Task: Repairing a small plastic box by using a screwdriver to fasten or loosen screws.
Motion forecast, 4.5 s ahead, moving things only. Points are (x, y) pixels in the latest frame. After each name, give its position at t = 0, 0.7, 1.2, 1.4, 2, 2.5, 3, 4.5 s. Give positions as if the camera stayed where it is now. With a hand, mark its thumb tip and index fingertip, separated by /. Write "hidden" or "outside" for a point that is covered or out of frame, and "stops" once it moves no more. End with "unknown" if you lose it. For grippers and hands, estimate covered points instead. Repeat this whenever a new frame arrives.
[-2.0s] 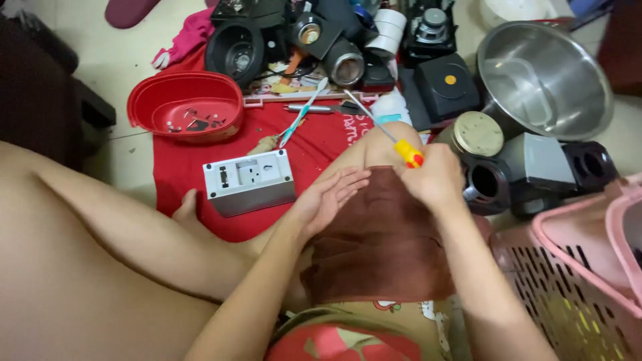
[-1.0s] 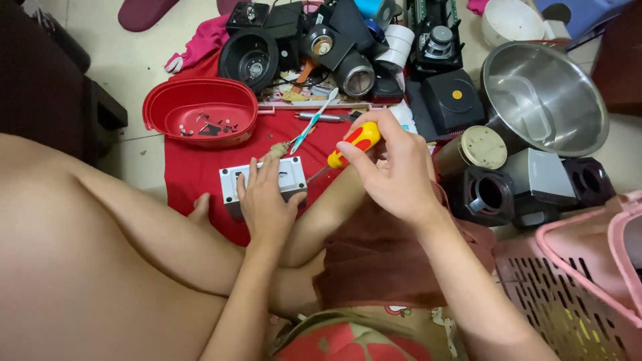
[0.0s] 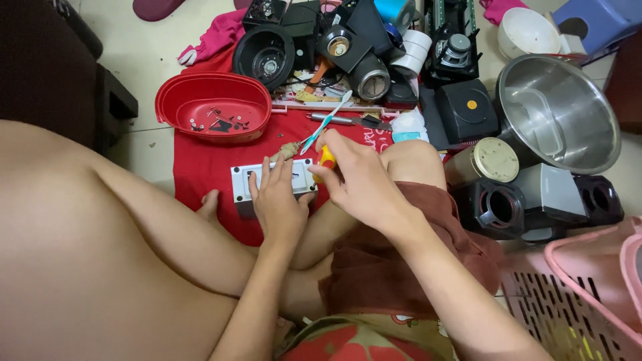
yellow and red screwdriver: (325, 160) (315, 167) (314, 166) (316, 167) (309, 169) stops
left hand: (310, 196)/(291, 161) (310, 195)/(288, 159) (326, 173)/(321, 156) (325, 170)/(315, 164) (313, 171)/(315, 162) (314, 175)/(317, 167) (318, 177)/(316, 170) (324, 178)/(316, 167)
right hand: (318, 171)/(317, 155) (317, 168)/(319, 146) (323, 176)/(329, 154) (309, 164)/(339, 157) (328, 178)/(324, 153) (327, 179)/(331, 160) (308, 166)/(338, 165) (320, 174)/(325, 159)

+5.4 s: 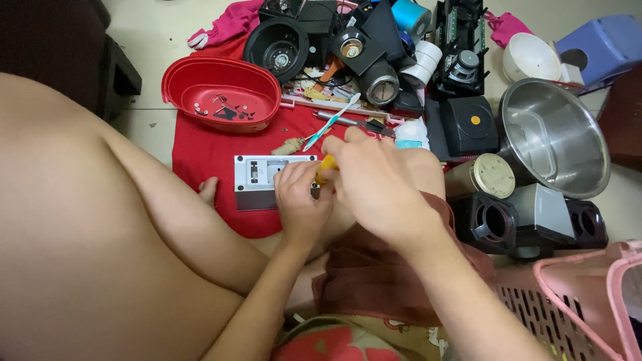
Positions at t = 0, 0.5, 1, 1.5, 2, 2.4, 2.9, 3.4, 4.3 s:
right hand: (331, 172)/(332, 162) (344, 188)/(342, 167) (340, 180)/(339, 163) (336, 174)/(335, 152) (335, 170)/(339, 156) (339, 181)/(336, 161) (331, 182)/(331, 166) (331, 171)/(342, 160) (330, 173)/(340, 162)

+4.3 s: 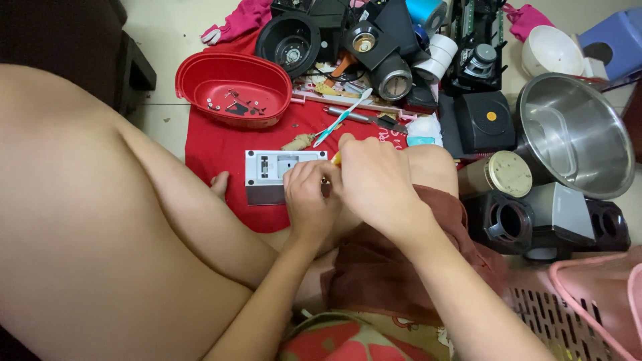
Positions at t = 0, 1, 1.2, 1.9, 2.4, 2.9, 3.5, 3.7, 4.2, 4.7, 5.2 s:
yellow and red screwdriver: (334, 164) (335, 166) (338, 165) (338, 165) (336, 165) (335, 160) (333, 168) (345, 171) (335, 163) (345, 165) (334, 168)
left hand: (337, 172)/(341, 180) (337, 180)/(339, 172) (339, 180)/(336, 173) (344, 181)/(339, 168) (344, 177)/(340, 172) (346, 172)/(338, 161) (343, 178)/(343, 165) (346, 182)/(344, 171) (342, 182)/(341, 166) (345, 183)/(343, 171) (338, 185)/(333, 172)
right hand: (341, 171)/(351, 159) (355, 180)/(355, 161) (329, 163)/(358, 163) (352, 172)/(353, 154) (347, 171)/(345, 156) (349, 158)/(358, 146) (337, 166)/(354, 160) (344, 133)/(381, 153) (326, 153)/(368, 168) (349, 171)/(367, 166) (363, 149)/(392, 186)

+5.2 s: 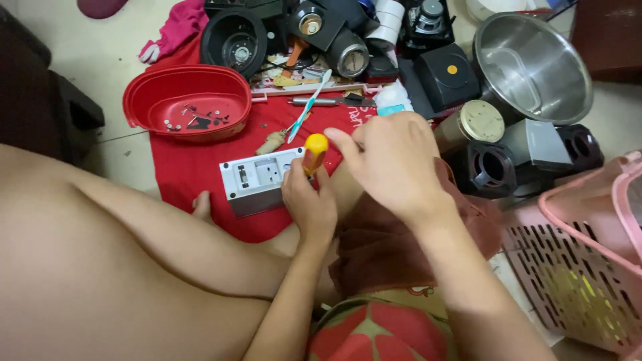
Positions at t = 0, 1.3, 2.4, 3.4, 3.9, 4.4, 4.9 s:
yellow and red screwdriver: (313, 158) (326, 119) (303, 118) stops
left hand: (321, 173)/(313, 162) (318, 171)/(300, 153) (310, 165)/(297, 153) (309, 161)/(299, 151) (310, 163)/(301, 154) stops
right hand: (336, 133)/(374, 162) (311, 127)/(330, 133) (304, 137)/(305, 122) (310, 127)/(305, 97) (298, 128)/(314, 106) (292, 115)/(321, 110) (307, 129)/(305, 97)

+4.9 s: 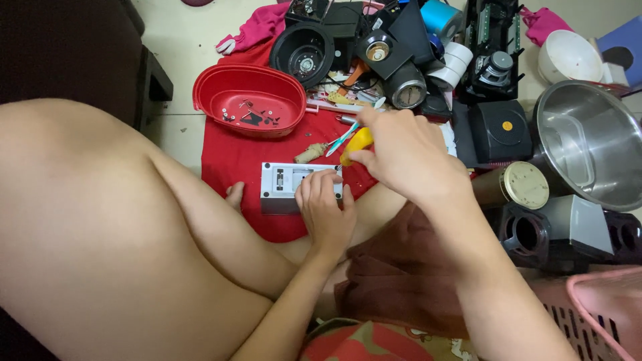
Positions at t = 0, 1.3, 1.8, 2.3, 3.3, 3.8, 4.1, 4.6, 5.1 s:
yellow and red screwdriver: (354, 147) (349, 152) (351, 147) (350, 147) (351, 142) (349, 140) (352, 133) (348, 137) (344, 142)
left hand: (348, 185)/(345, 181) (347, 186)/(346, 189) (347, 186)/(346, 189) (365, 178)/(333, 154) (370, 144)/(360, 142) (373, 136)/(364, 148) (370, 135)/(357, 141) (360, 137)/(363, 150) (362, 134)/(363, 135)
right hand: (358, 158)/(365, 128) (355, 152)/(369, 138) (348, 148)/(376, 143) (341, 138)/(373, 145) (344, 140)/(369, 143) (352, 141)/(369, 139) (356, 139)/(370, 139) (348, 138)/(359, 157) (337, 138)/(360, 144)

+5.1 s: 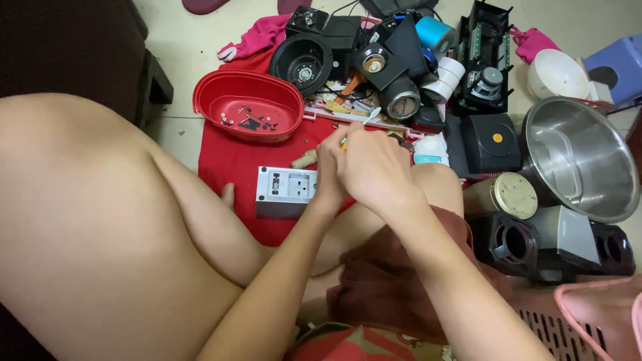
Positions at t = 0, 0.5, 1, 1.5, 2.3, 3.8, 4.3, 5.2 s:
left hand: (362, 141)/(362, 142) (363, 141)/(358, 141) (366, 147)/(361, 147) (364, 157)/(359, 157) (364, 154)/(359, 156) (368, 163)/(361, 164) (362, 168)/(351, 164) (354, 159)/(347, 154)
right hand: (339, 143)/(359, 151) (348, 141)/(363, 151) (345, 145)/(366, 143) (339, 137)/(365, 139) (342, 156)/(357, 142) (344, 142)/(368, 152) (343, 147)/(366, 148) (363, 228)/(381, 210)

